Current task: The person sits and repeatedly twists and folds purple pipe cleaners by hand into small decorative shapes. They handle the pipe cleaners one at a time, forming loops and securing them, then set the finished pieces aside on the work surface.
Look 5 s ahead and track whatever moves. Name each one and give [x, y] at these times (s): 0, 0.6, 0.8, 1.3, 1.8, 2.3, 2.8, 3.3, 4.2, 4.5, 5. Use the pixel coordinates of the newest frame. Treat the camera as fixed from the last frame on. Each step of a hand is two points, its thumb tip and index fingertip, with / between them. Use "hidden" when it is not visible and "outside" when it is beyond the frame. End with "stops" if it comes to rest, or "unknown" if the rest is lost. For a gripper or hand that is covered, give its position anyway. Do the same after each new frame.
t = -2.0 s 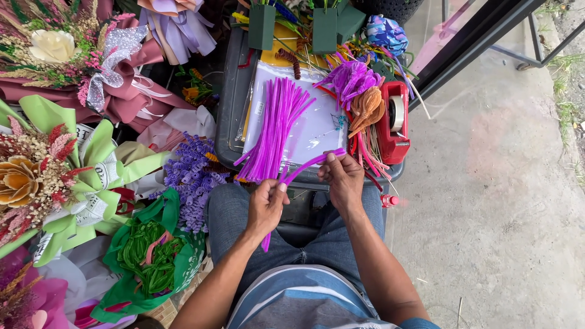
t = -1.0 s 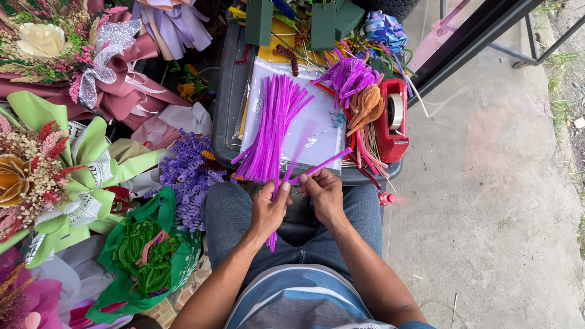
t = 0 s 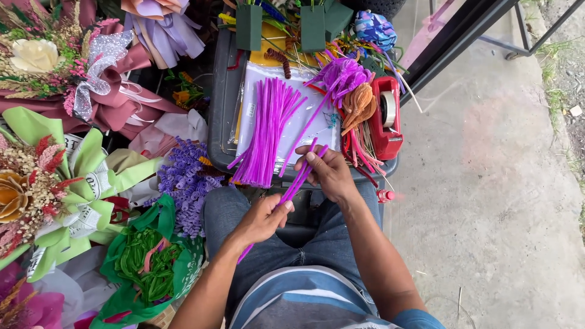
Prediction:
small bunch of purple pipe cleaners: [289, 194] [300, 182] [292, 180] [287, 176] [284, 177] [291, 174] [299, 173] [303, 169] [306, 183] [306, 186] [301, 179]
left hand: [292, 201]/[288, 222] [297, 188]/[297, 179] [300, 178]/[304, 172] [292, 175]/[298, 168] [294, 176]/[299, 173] [284, 180]/[289, 171] [294, 176]/[296, 175] [294, 172]/[293, 175] [309, 172]/[307, 188] [309, 174]/[306, 187] [304, 160]/[301, 171]
right hand: [309, 153]/[299, 150] [312, 160]/[304, 157] [312, 163]/[308, 150] [317, 171]/[326, 138] [305, 181]/[315, 144] [327, 169]/[329, 166] [302, 173]/[302, 172] [309, 171]/[307, 167] [311, 157]/[312, 161] [309, 158]/[310, 160] [296, 183]/[294, 191]

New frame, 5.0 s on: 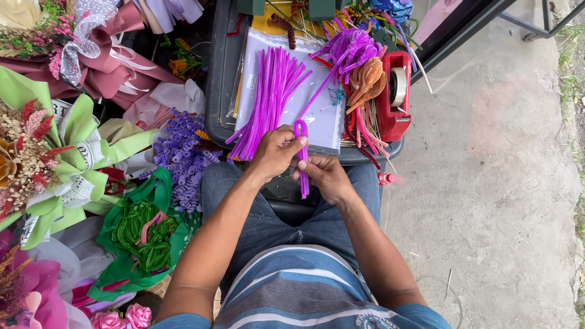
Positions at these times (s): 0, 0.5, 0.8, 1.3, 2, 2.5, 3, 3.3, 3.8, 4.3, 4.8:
small bunch of purple pipe cleaners: [303, 157] [316, 145] [314, 146] [315, 145] [313, 144] [295, 136] [297, 148] [307, 150] [308, 153] [307, 158] [309, 174]
left hand: [307, 137]/[303, 149] [312, 164]/[313, 163] [307, 163]/[307, 162] [309, 166]/[309, 163] [307, 166]/[308, 165] [301, 153]/[302, 153] [286, 136]/[285, 140] [288, 139]/[289, 147] [292, 145]/[288, 161] [303, 150]/[297, 166] [302, 171]/[296, 183]
right hand: [298, 161]/[294, 169] [312, 146]/[305, 152] [312, 149]/[311, 161] [308, 149]/[312, 161] [305, 149]/[305, 162] [300, 163]/[300, 147] [319, 163]/[317, 156] [331, 163]/[327, 155] [320, 168]/[331, 126] [303, 155]/[300, 138] [302, 176]/[306, 174]

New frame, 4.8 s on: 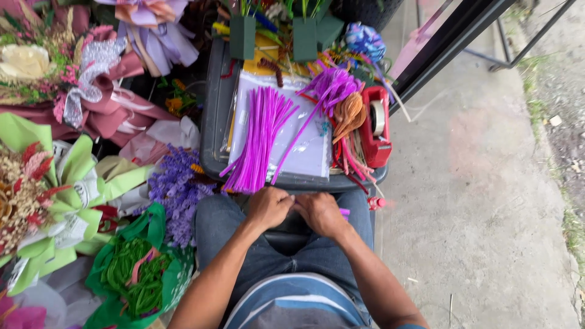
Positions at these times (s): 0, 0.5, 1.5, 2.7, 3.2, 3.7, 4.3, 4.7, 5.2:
small bunch of purple pipe cleaners: [300, 203] hidden hidden [295, 208] [319, 210] [307, 194] [302, 197] [303, 202] [301, 195]
left hand: [293, 200]/[287, 212] [296, 204]/[284, 215] [304, 224]/[293, 233] [299, 188]/[295, 187] [270, 175]/[270, 176] [292, 189]/[290, 186] [283, 190]/[287, 193] [285, 194]/[289, 194] [286, 195]/[292, 195]
right hand: [293, 205]/[297, 202] [301, 212]/[302, 220] [299, 231]/[311, 242] [303, 186]/[300, 180] [334, 166]/[323, 167] [297, 182]/[300, 187] [295, 193]/[294, 187] [297, 203]/[298, 199] [298, 185]/[298, 187]

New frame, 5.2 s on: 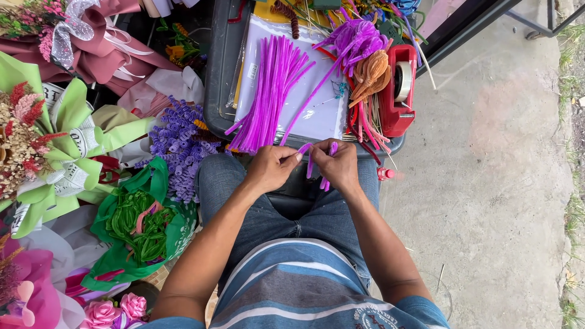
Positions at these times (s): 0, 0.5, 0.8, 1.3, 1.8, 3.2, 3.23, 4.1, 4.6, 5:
small bunch of purple pipe cleaners: [313, 160] [310, 164] [307, 158] [297, 143] [300, 147] [325, 165] [326, 165] [315, 174] [317, 180] [310, 164]
left hand: [297, 158]/[303, 159] [308, 160]/[312, 160] [301, 155]/[304, 156] [304, 140]/[306, 137] [289, 130]/[302, 127] [302, 153]/[302, 157] [303, 152]/[303, 157] [308, 153]/[307, 160] [310, 157]/[306, 168] [296, 139]/[303, 143]
right hand: [311, 149]/[310, 152] [306, 143]/[305, 147] [304, 143]/[302, 136] [300, 150]/[300, 150] [307, 154]/[307, 160] [312, 160]/[310, 157] [312, 161]/[311, 158] [304, 166]/[304, 171] [302, 171]/[304, 178] [299, 161]/[303, 154]

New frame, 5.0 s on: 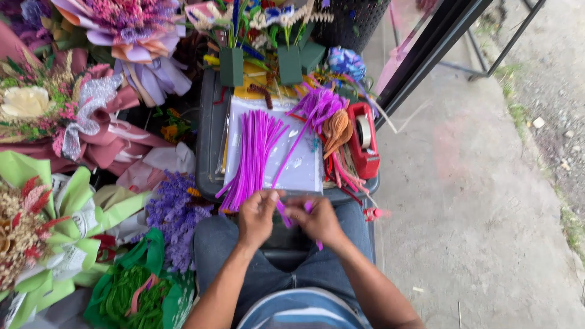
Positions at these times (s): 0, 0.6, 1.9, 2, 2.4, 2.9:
small bunch of purple pipe cleaners: [291, 214] [311, 192] [295, 212] [294, 211] [294, 211] [276, 208]
left hand: [274, 194]/[282, 196] [303, 209]/[306, 205] [295, 207]/[296, 206] [296, 205]/[297, 206] [294, 209]/[295, 210] [284, 201]/[288, 205]
right hand: [281, 213]/[284, 206] [306, 177]/[303, 170] [298, 197]/[298, 200] [296, 196]/[297, 199] [293, 194]/[293, 199] [284, 212]/[278, 193]

